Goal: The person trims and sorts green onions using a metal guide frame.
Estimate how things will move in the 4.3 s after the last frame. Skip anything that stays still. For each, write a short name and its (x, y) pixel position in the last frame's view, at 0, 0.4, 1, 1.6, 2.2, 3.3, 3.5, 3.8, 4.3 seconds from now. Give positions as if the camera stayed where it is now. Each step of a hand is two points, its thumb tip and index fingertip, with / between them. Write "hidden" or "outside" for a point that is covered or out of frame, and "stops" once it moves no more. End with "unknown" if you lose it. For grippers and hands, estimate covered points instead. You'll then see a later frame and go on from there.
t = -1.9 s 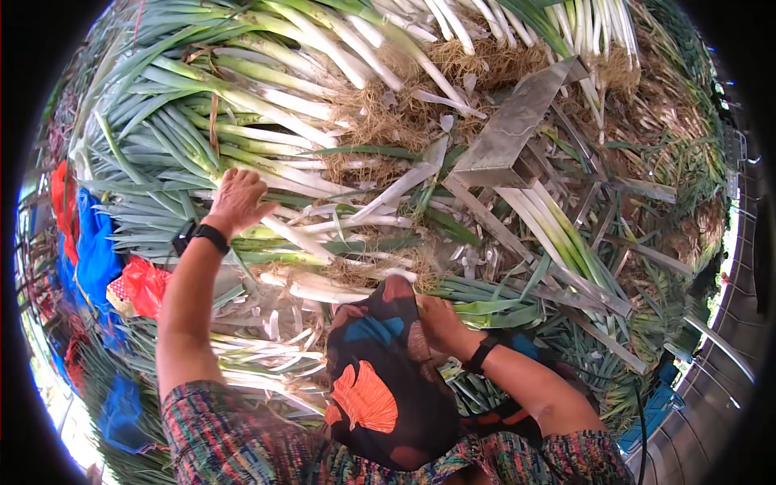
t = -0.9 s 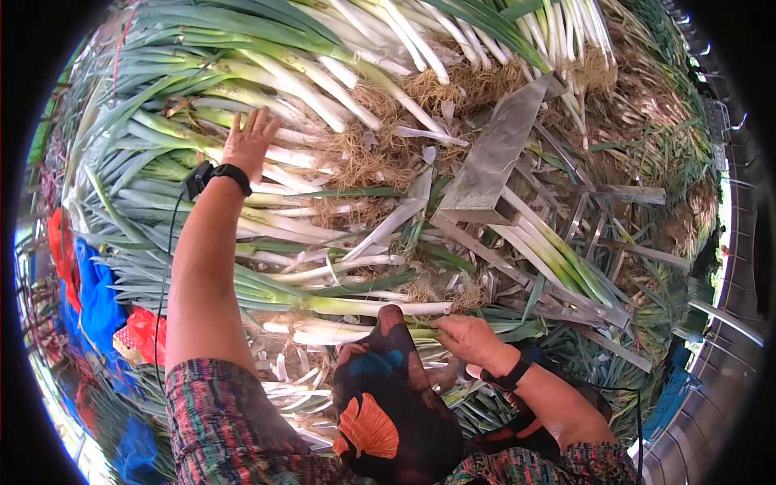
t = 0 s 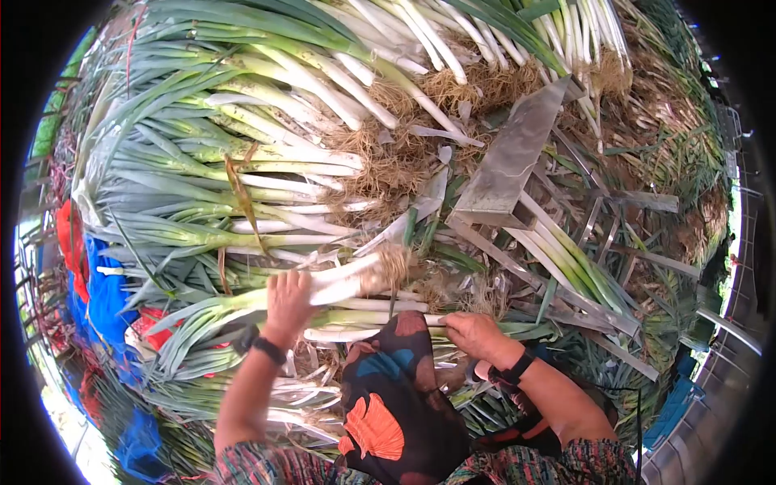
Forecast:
small bunch of green onions: (269, 296) (288, 305) stops
green onion with a dry brown leaf: (242, 209) (242, 209) (254, 213) (259, 192) (262, 252) (258, 254) (278, 251) stops
pair of thick green onions: hidden hidden hidden hidden (237, 191) (237, 191) (241, 189) (251, 202) (272, 206)
left hand: (315, 303)/(307, 282) (345, 277)/(339, 253) (277, 231)/(281, 220) (300, 190)/(310, 161) (291, 259)/(299, 236) (274, 243)/(268, 237) (268, 201)/(264, 191) (270, 215)/(274, 198) (322, 196)/(324, 175)
right hand: (447, 333)/(444, 324) (449, 329)/(446, 319) (464, 328)/(460, 319) (463, 330)/(459, 321) (472, 332)/(469, 323) (485, 321)/(481, 313) (483, 320)/(479, 311) (489, 314)/(485, 305) (442, 320)/(434, 299)

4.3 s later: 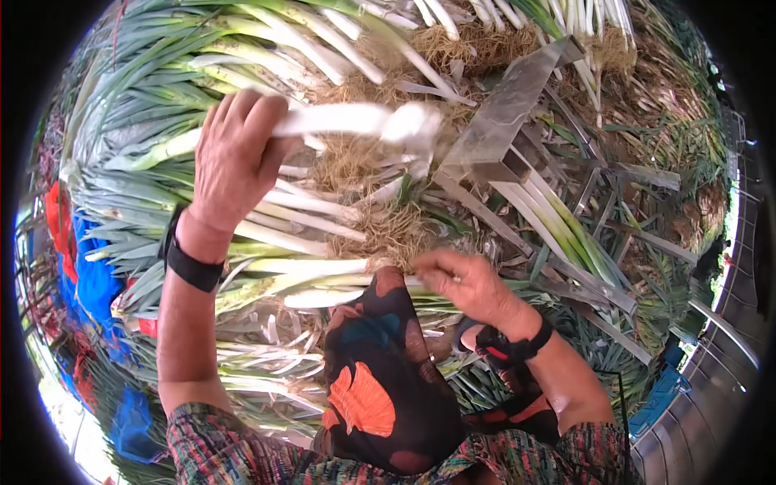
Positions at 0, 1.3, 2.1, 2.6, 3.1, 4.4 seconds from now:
pair of thick green onions: (224, 133) (675, 398) hidden hidden hidden (684, 262)
left hand: (293, 140)/(295, 116) (295, 272)/(287, 234) unknown

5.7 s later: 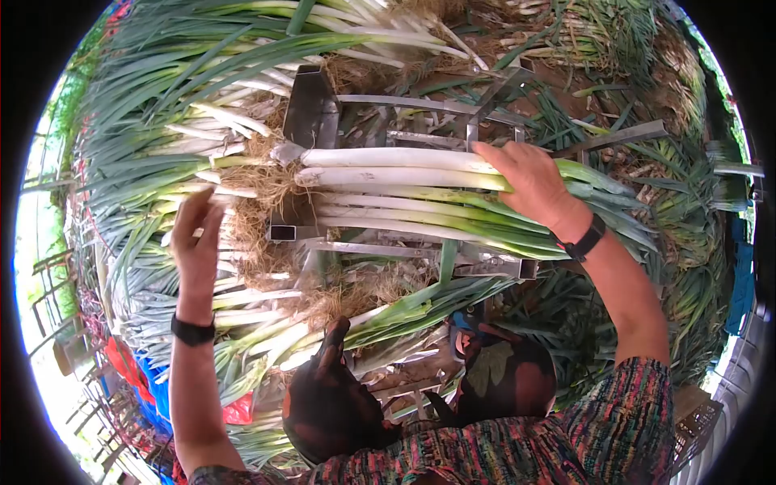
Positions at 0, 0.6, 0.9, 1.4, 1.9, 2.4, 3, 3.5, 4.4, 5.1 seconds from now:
pair of thick green onions: (467, 170) (495, 176) (460, 162) (442, 167) (461, 171) (459, 176) (465, 179) (464, 183) (425, 185) (425, 185)
left hand: (216, 210)/(212, 191) (168, 205)/(168, 206) (289, 294)/(295, 273) (416, 169)/(410, 143) (407, 165)/(403, 149) (402, 158)/(399, 147) (371, 155)/(357, 148) (368, 160)/(359, 158) (419, 264)/(420, 238) (232, 320)/(228, 302)
right hand: (505, 185)/(477, 144) (535, 191)/(517, 155) (470, 184)/(449, 145) (454, 188)/(434, 147) (486, 167)/(485, 154) (478, 164)/(479, 156) (478, 190)/(479, 162) (486, 200)/(485, 165) (486, 187)/(478, 159) (455, 221)/(476, 148)

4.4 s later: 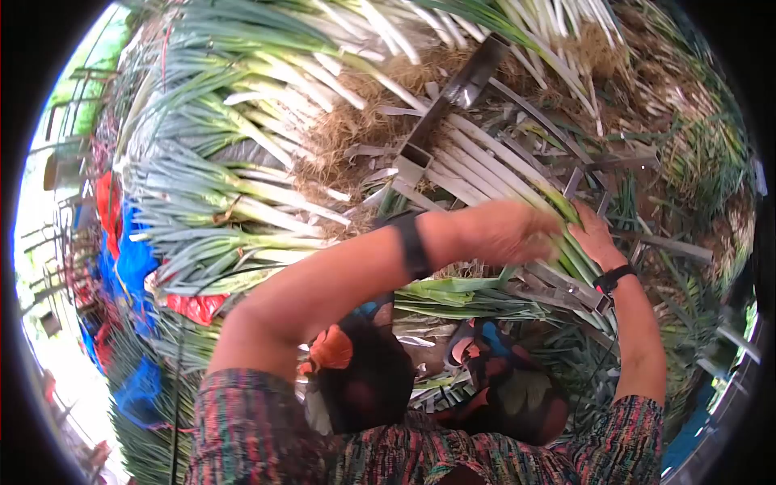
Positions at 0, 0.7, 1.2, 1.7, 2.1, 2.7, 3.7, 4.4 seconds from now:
green onion with a dry brown leaf: (242, 212) (242, 212) (225, 230) (240, 238) (240, 238) hidden hidden hidden
pair of slender green onions: hidden hidden (225, 188) (225, 188) (225, 188) (244, 186) hidden hidden
green onion with long white stalk: hidden (254, 193) (250, 221) (250, 218) (250, 239) (261, 224) hidden hidden
left hand: (553, 256)/(549, 236) (258, 212)/(266, 192) (259, 239)/(254, 226) (251, 214)/(262, 204) (255, 241)/(263, 230) (260, 191)/(268, 186) unknown
right hand: (572, 228)/(575, 202) (622, 239)/(640, 200) (567, 261)/(588, 224) (560, 266)/(576, 231) (560, 262)/(572, 236) (564, 266)/(568, 244) (541, 483)/(569, 454) unknown

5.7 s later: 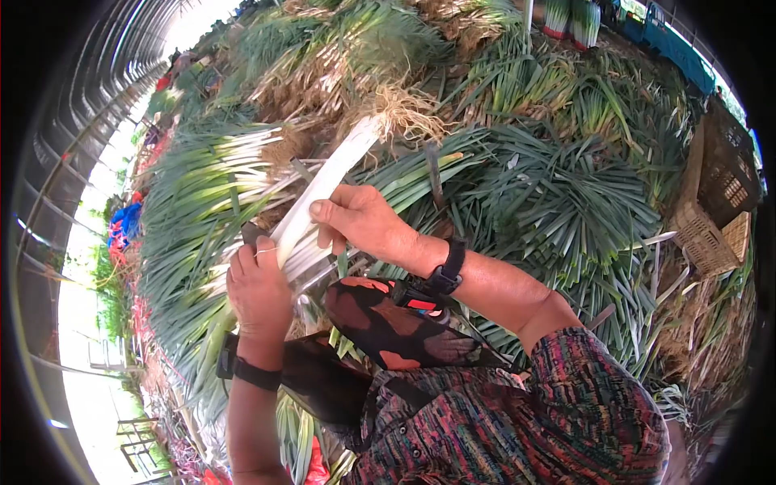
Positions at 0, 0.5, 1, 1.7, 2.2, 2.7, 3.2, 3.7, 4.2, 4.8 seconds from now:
pair of thick green onions: (355, 205) (355, 205) (355, 205) (355, 205) (355, 205) (355, 205) (355, 205) (355, 205) (355, 205) (341, 227)
pair of slender green onions: (281, 252) (274, 259) (257, 252) (206, 263) hidden (223, 139) (305, 159) (328, 196) (326, 198) (313, 201)
left hand: (268, 265)/(264, 241) (272, 273)/(265, 247) (255, 264)/(248, 239) (216, 269)/(203, 246) unknown
right hand: (312, 206)/(315, 222) (399, 143)/(389, 156) (476, 168)/(472, 169) (497, 157)/(501, 151) (278, 203)/(263, 119) (222, 106)/(205, 87) (334, 127)/(310, 133) (349, 185)/(333, 184) (346, 187)/(329, 185) (328, 215)/(320, 211)

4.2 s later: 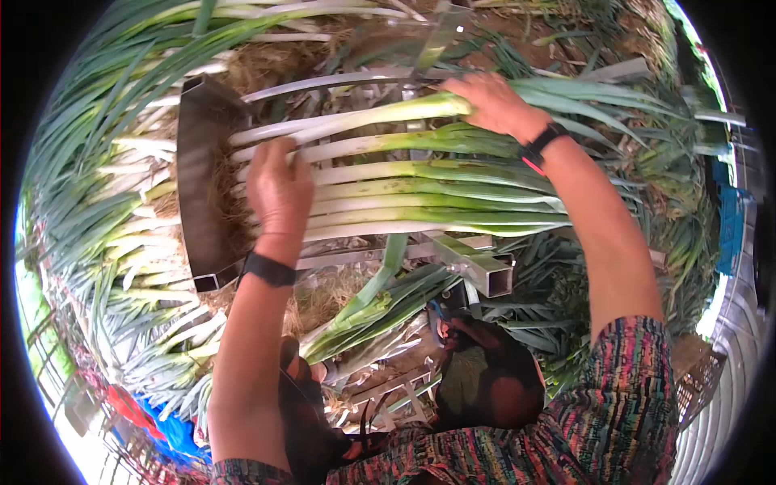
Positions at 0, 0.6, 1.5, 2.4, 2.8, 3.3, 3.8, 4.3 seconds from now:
pair of thick green onions: (406, 153) (399, 153) (418, 148) (411, 187) (399, 194) stops
pair of slender green onions: (424, 108) (410, 109) (410, 109) (431, 108) (398, 114) (411, 148) (416, 150) (394, 149)
left hand: (306, 160)/(300, 145) (302, 175)/(300, 161) (321, 206)/(319, 181) (354, 207)/(352, 190) (341, 128)/(332, 103) (328, 148)/(318, 145) (316, 143)/(304, 145) (317, 141)/(300, 142)
right hand: (474, 118)/(446, 89) (414, 150)/(405, 134) (433, 130)/(420, 120) (450, 135)/(438, 106) (453, 127)/(426, 96) (453, 142)/(449, 124) (447, 149)/(448, 123) (450, 220)/(442, 195)

